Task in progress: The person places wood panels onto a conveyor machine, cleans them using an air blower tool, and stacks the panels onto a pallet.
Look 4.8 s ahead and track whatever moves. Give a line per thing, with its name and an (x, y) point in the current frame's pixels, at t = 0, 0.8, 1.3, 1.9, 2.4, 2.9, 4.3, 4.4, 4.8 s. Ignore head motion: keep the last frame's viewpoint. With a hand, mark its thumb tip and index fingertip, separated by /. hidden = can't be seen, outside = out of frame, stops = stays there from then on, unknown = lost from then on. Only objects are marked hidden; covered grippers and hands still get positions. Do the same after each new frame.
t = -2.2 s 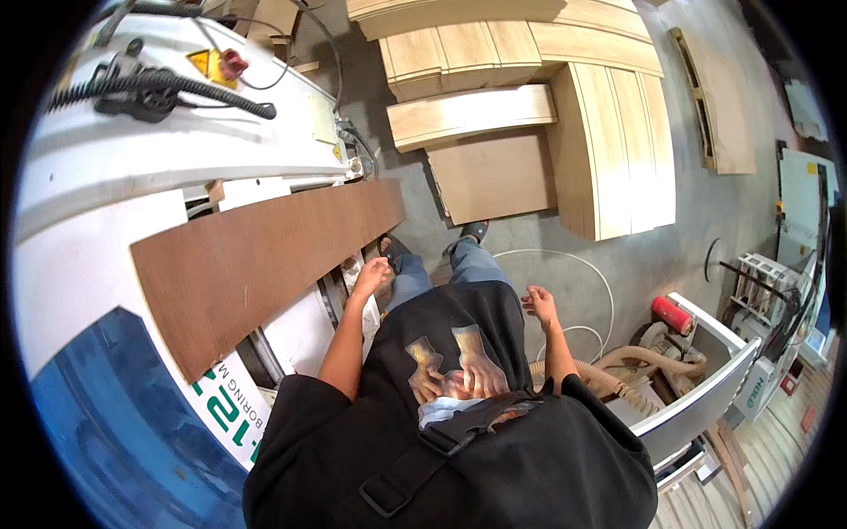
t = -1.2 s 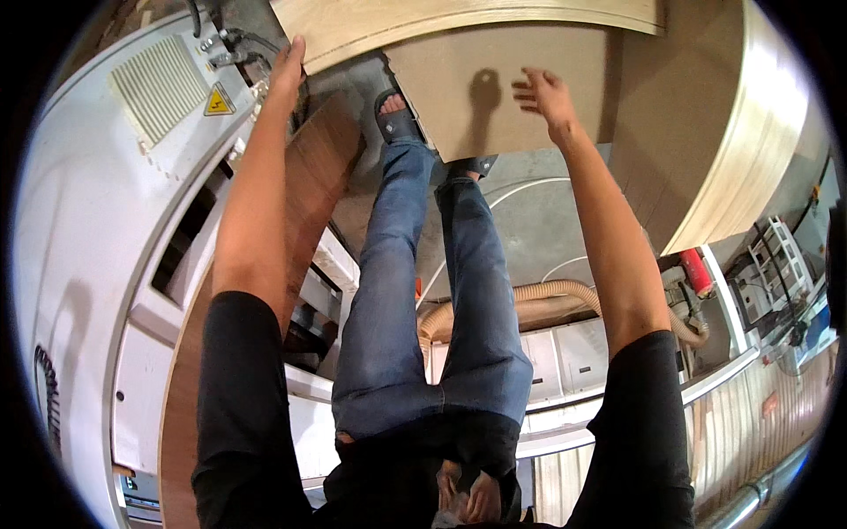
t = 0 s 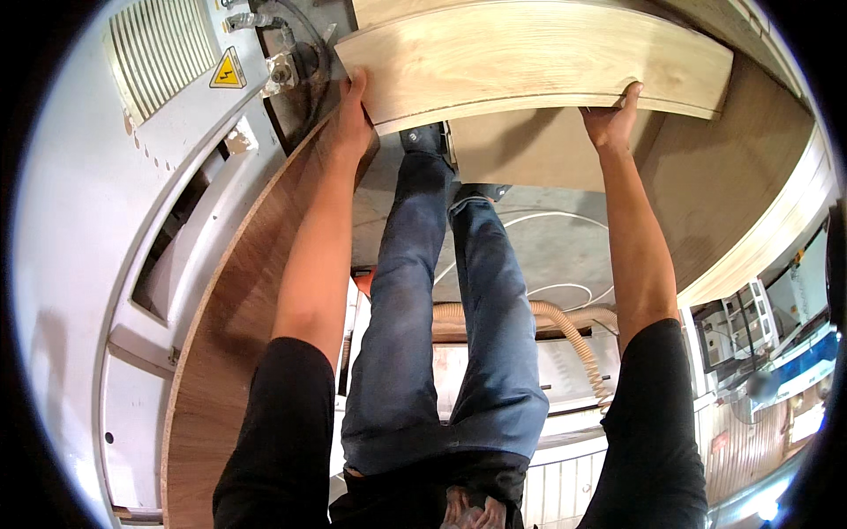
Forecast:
stack of light wood panels: (529, 58) (558, 197) (524, 480) (541, 488) (526, 494) (520, 474) (471, 461) (473, 466) (515, 488)
left hand: (355, 73)/(359, 68) (460, 335)/(417, 287) outside/(445, 508) (537, 470)/(529, 447) (592, 469)/(584, 457) (595, 448)/(585, 434) (515, 462)/(520, 452) (509, 461)/(515, 450) (550, 473)/(554, 469)
right hand: (641, 87)/(613, 73) (663, 152)/(638, 128) (644, 365)/(608, 322) (618, 457)/(611, 420) (475, 476)/(478, 465) (476, 464)/(476, 452) (408, 469)/(404, 455) (408, 465)/(406, 453) (449, 411)/(445, 405)

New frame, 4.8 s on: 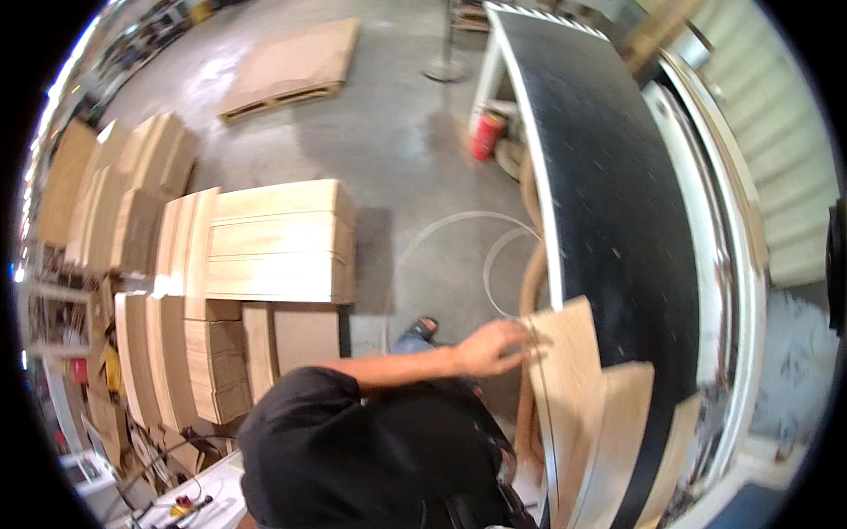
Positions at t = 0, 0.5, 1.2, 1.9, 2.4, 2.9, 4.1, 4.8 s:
stack of light wood panels: (589, 417) (586, 419) (595, 450) (584, 468) (585, 468) (593, 450) (577, 476) (588, 486)
left hand: (527, 359)/(536, 344) (499, 363)/(510, 350) (557, 321)/(561, 306) (588, 292)/(590, 282) (599, 315)/(598, 292) (605, 283)/(599, 276) (611, 392)/(622, 361) (616, 478)/(623, 465)
right hand: (510, 453)/(508, 453) (484, 446)/(486, 441) (635, 437)/(629, 440) (628, 424)/(628, 425) outside (574, 526)/(563, 521) outside outside

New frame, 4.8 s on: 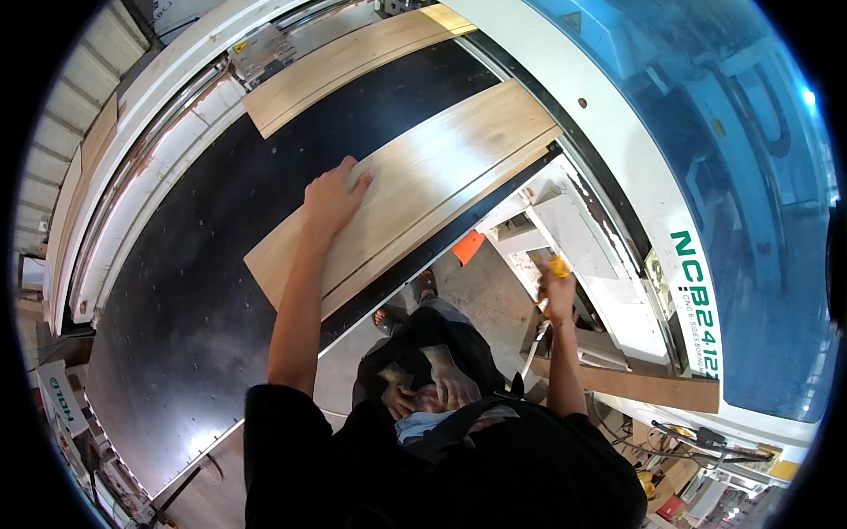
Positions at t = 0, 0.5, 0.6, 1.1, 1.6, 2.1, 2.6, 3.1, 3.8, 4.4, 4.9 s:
grooved light wood panel: (355, 60) (355, 60) (355, 60) (355, 60) (355, 60) (355, 60) (355, 60) (346, 61) (306, 113) (178, 256) (167, 286)
yellow air blow gun: (559, 267) (548, 252) (524, 259) (437, 329) (441, 314) (571, 232) (526, 108) (511, 116) (434, 152) (405, 269) (566, 193)
left hand: (371, 173)/(353, 167) (374, 169)/(355, 166) (374, 170)/(355, 167) (378, 169)/(358, 165) (374, 166)/(359, 163) (370, 170)/(357, 168) (364, 175)/(351, 173) (335, 89)/(323, 70) (273, 161)/(259, 139) (222, 201)/(208, 182) (201, 247)/(188, 230)
right hand: (544, 264)/(541, 272) (530, 248)/(528, 256) (509, 259)/(511, 268) (425, 340)/(429, 327) (427, 327)/(439, 309) (558, 233)/(561, 244) (519, 123)/(531, 118) (507, 128)/(517, 129) (435, 163)/(440, 160) (407, 294)/(406, 281) (556, 195)/(562, 194)

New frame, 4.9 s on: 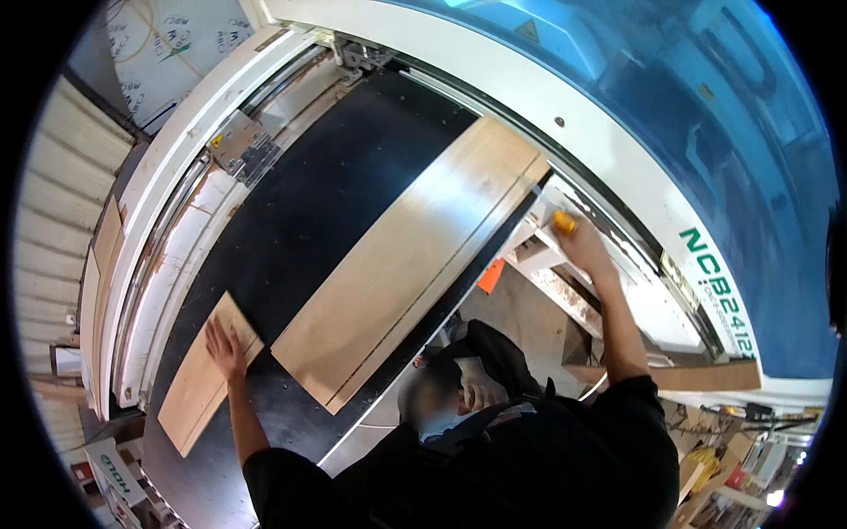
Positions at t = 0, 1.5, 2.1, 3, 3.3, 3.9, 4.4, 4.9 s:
grooved light wood panel: hidden (413, 245) (415, 237) (340, 154) (330, 134) (332, 123) (334, 125) (326, 130)
grooved light wood panel: (206, 373) (222, 438) stops
yellow air blow gun: (564, 222) (602, 247) stops
left hand: (231, 333)/(215, 318) (304, 365)/(282, 351) (318, 345)/(283, 338) (290, 287)/(271, 272) (273, 260)/(247, 243) (285, 220)/(275, 204) (288, 212)/(259, 206) (290, 207)/(261, 203)
right hand: (555, 225)/(561, 222) (478, 234)/(511, 212) (468, 255)/(471, 213) (376, 183)/(366, 153) (360, 149)/(353, 126) (381, 118)/(375, 97) (376, 125)/(388, 92) (364, 131)/(385, 94)

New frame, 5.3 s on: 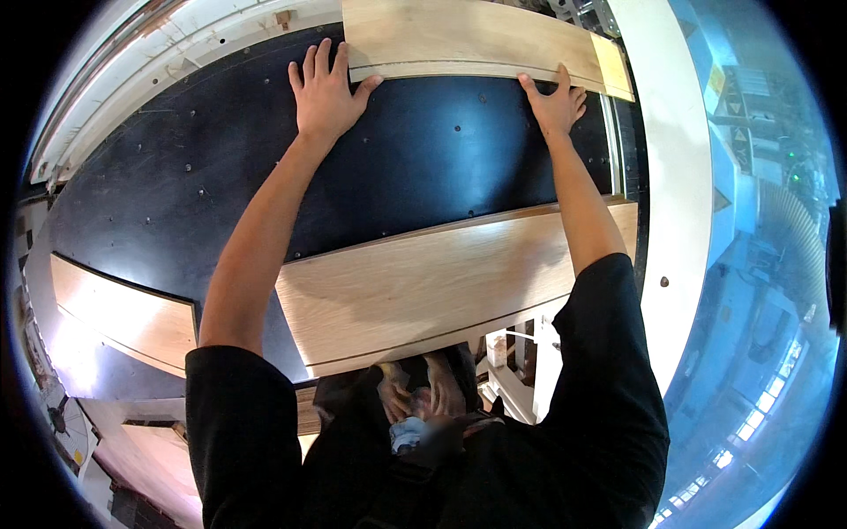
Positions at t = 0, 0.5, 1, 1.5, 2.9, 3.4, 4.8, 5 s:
grooved light wood panel: (487, 40) (488, 39) (529, 51) (634, 123) stops
yellow air blow gun: (584, 355) (584, 355) (584, 355) (584, 355) (549, 339) (583, 356) (467, 395) (320, 392)

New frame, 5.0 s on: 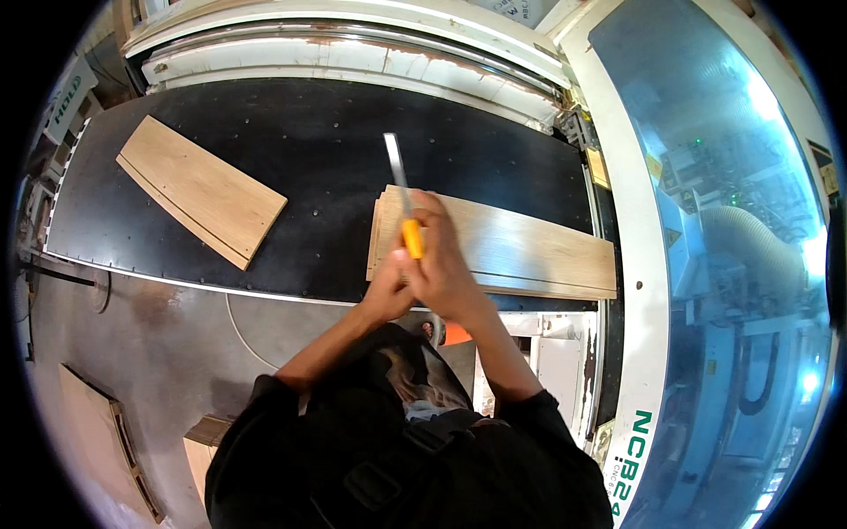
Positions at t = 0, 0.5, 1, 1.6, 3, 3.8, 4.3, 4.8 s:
stack of light wood panels: (500, 249) (500, 249) (489, 251) (494, 251) (504, 252) (530, 259) stops
yellow air blow gun: (412, 238) (187, 244) (296, 319) (296, 306) (279, 291) (385, 247) (454, 294) (403, 331)
left hand: (432, 282)/(425, 234) (176, 260)/(220, 226) (287, 302)/(301, 341) (292, 289)/(301, 328) (274, 274)/(292, 313) (403, 268)/(401, 246) (394, 266)/(395, 252) (330, 231)/(306, 252)
right hand: (401, 254)/(416, 216) (381, 210)/(386, 184) (422, 197)/(427, 194) (430, 193)/(431, 195) (436, 185)/(434, 184) (397, 270)/(409, 222) (444, 302)/(452, 278) (393, 344)/(395, 325)

